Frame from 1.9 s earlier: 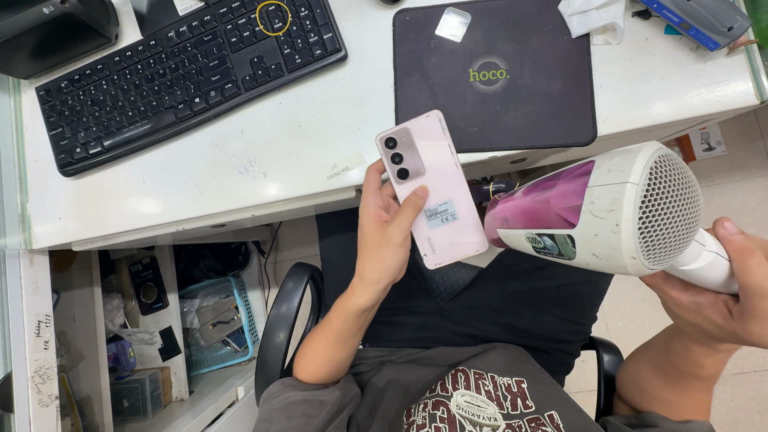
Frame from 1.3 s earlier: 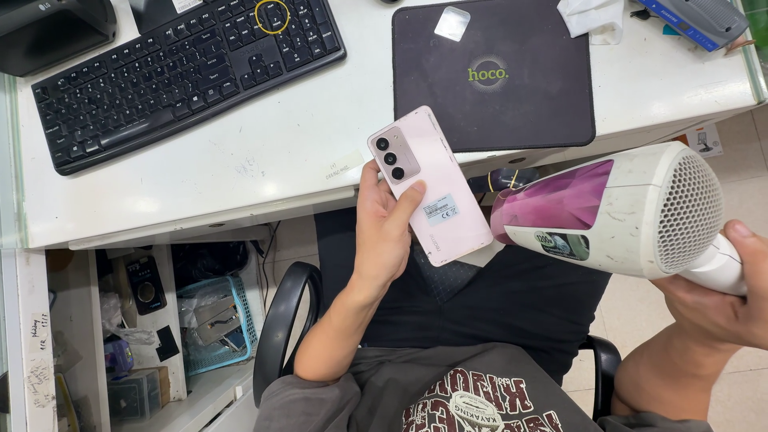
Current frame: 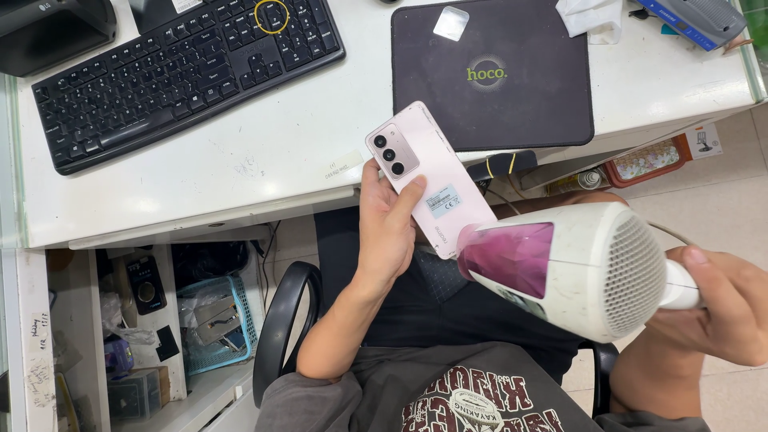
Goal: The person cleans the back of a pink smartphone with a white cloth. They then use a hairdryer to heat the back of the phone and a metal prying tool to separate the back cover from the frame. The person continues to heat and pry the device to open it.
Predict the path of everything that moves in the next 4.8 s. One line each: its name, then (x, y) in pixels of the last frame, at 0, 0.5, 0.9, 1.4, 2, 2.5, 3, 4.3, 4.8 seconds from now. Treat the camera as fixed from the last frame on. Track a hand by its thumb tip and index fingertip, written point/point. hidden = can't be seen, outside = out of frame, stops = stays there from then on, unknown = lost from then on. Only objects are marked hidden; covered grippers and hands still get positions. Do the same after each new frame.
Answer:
pink smartphone: (430, 180) (444, 215) (422, 237) (301, 212) (374, 130) (412, 62) (411, 50) (407, 65) (406, 68)
white and magenta hairdryer: (576, 269) (642, 221) (626, 220) (471, 214) hidden hidden hidden hidden hidden
black prying tool with yellow bands: (502, 166) (448, 178) (406, 187) (354, 199) (442, 133) (475, 69) (475, 58) (468, 86) (468, 93)
left hand: (421, 179)/(401, 147) (445, 218)/(424, 177) (421, 236)/(402, 197) (301, 215)/(271, 175) (375, 124)/(358, 94) (422, 60)/(398, 32) (421, 40)/(399, 16) (411, 49)/(395, 46) (410, 51)/(395, 48)
right hand: (627, 261)/(692, 251) (649, 234)/(717, 222) (639, 247)/(701, 207) (505, 219)/(516, 203) (423, 170)/(430, 149) (425, 181)/(431, 164) (461, 177)/(467, 182) (449, 83)/(449, 90) (448, 89)/(448, 98)

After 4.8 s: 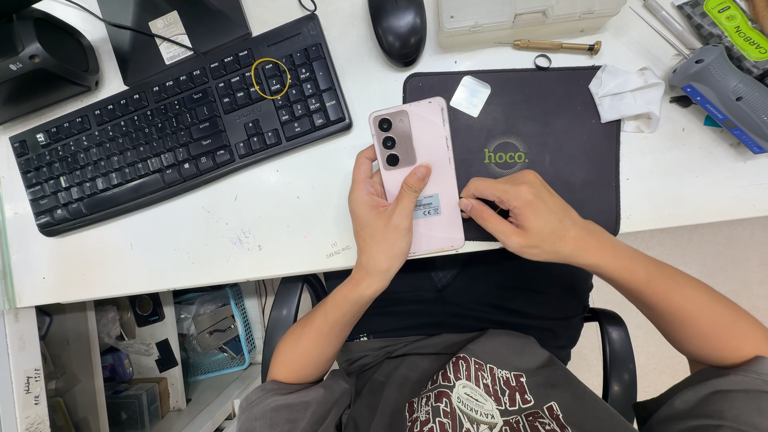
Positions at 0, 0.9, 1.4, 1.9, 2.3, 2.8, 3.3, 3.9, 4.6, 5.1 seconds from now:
right hand: (466, 204)/(465, 207) (469, 213)/(468, 216) (472, 207)/(474, 210) (468, 210)/(473, 219) (465, 215)/(471, 222) (463, 213)/(471, 224) (462, 214)/(469, 227) (471, 207)/(476, 219) (467, 215)/(473, 222) (464, 223)/(467, 229)

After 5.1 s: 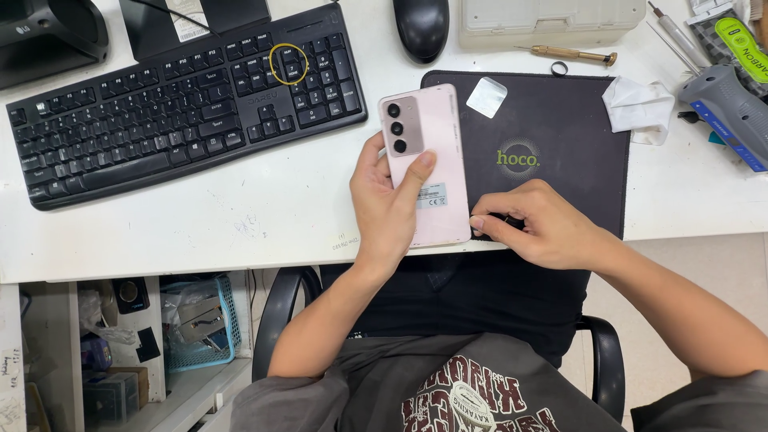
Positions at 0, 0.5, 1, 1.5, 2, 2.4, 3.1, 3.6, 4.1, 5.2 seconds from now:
pink smartphone: (425, 167) (426, 168) (425, 169) (422, 168) (427, 168) (438, 160) (462, 150) (459, 147) (454, 143) (452, 141)
black prying tool with yellow bands: (502, 222) (501, 224) (499, 229) (500, 230) (501, 228) (517, 222) (534, 220) (532, 222) (528, 225) (517, 228)
left hand: (431, 153)/(413, 129) (432, 157)/(411, 130) (428, 159)/(407, 132) (427, 159)/(404, 133) (432, 157)/(409, 130) (456, 179)/(438, 136) (477, 161)/(461, 135) (474, 159)/(458, 132) (470, 157)/(453, 127) (466, 153)/(448, 126)
right hand: (475, 223)/(477, 228) (474, 229)/(479, 232) (476, 229)/(478, 236) (475, 229)/(478, 237) (475, 230)/(480, 238) (493, 227)/(493, 234) (509, 221)/(512, 229) (508, 222)/(510, 235) (506, 222)/(508, 240) (505, 226)/(507, 242)

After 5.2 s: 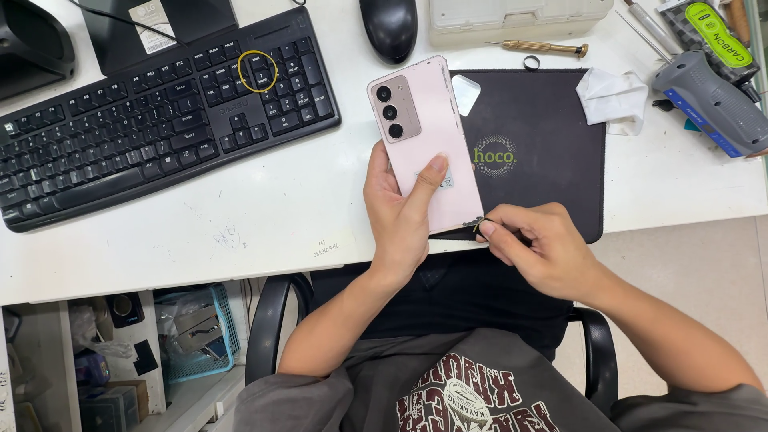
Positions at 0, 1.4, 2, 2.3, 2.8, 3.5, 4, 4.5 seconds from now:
pink smartphone: (427, 146) (430, 151) (419, 168) (412, 171) (408, 178) (461, 156) (520, 117) (487, 132)
black prying tool with yellow bands: (499, 229) (494, 245) (496, 244) (487, 253) (478, 267) (578, 178) hidden hidden
left hand: (441, 158)/(423, 131) (399, 153)/(456, 124) (331, 154)/(432, 120) (319, 176)/(414, 123) (311, 203)/(401, 134) (447, 204)/(394, 126) (519, 161)/(496, 87) (514, 135)/(497, 103)
right hand: (487, 227)/(490, 243) (479, 239)/(472, 251) (482, 240)/(476, 255) (475, 246)/(469, 264) (474, 246)/(464, 266) (535, 140)/(526, 144) (546, 94)/(533, 66) (533, 123)/(537, 94)

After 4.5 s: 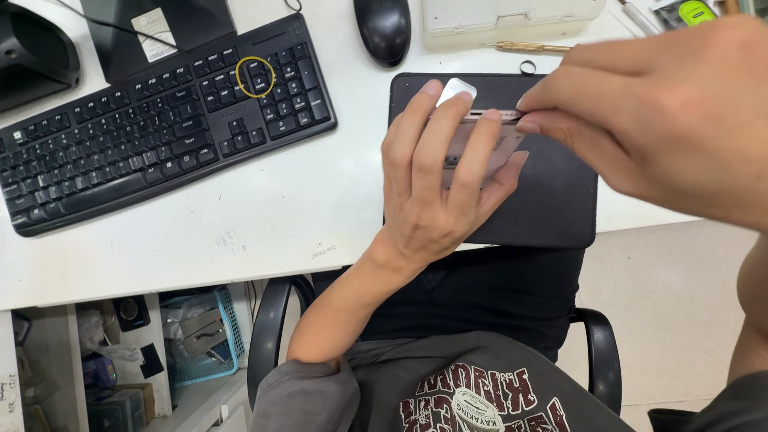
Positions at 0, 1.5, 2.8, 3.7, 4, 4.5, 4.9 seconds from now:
pink smartphone: (486, 142) (478, 169) (481, 189) stops
left hand: (514, 144)/(495, 114) (502, 188)/(484, 158) (512, 223)/(465, 200) (513, 217)/(462, 202) (513, 217)/(462, 199) (518, 220)/(460, 201) (518, 224)/(458, 198)
right hand: (532, 133)/(536, 104) (532, 185)/(535, 175) (512, 214)/(520, 211) (497, 221)/(513, 217) (500, 219)/(513, 216) (493, 224)/(502, 209) (494, 227)/(500, 213)

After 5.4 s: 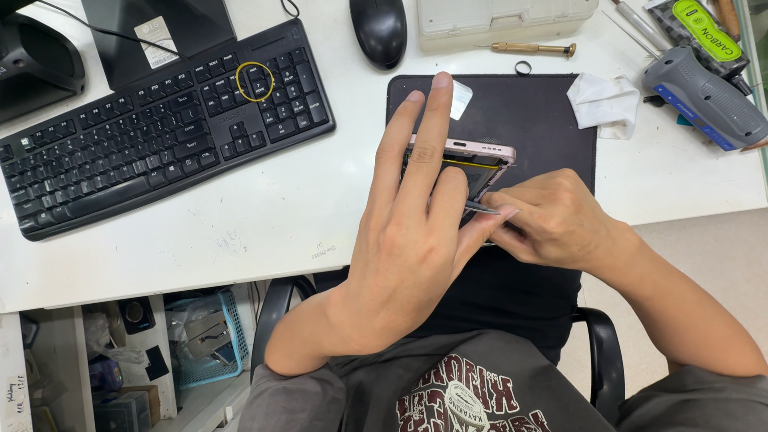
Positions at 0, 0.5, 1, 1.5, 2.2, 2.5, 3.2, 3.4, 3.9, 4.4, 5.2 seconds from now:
pink smartphone: (472, 178) (471, 172) (437, 143) (420, 157) (446, 230) (397, 266) (447, 250) (453, 236) (447, 264) (451, 343) (461, 346)
white and magenta hairdryer: hidden hidden hidden hidden hidden hidden hidden hidden hidden (580, 296) (681, 288)
black prying tool with yellow bands: hidden hidden (510, 197) (491, 180) (518, 245) (466, 277) (518, 262) (521, 253) (513, 283) (515, 367) (523, 369)
left hand: (508, 212)/(451, 187) (494, 183)/(453, 177) (481, 151)/(412, 108) (438, 131)/(373, 75) (392, 202)/(461, 188) (341, 243)/(410, 220) (395, 220)/(463, 200) (404, 202)/(474, 190) (401, 236)/(468, 221) (406, 311)/(471, 296) (453, 346)/(466, 313)
right hand: (487, 223)/(491, 205) (484, 215)/(499, 204) (485, 196)/(485, 191) (466, 188)/(465, 194) (502, 261)/(496, 256) (487, 235)/(492, 244) (456, 180)/(463, 166) (464, 183)/(471, 170) (489, 184)/(500, 173) (602, 351)/(637, 329) (713, 365)/(719, 351)

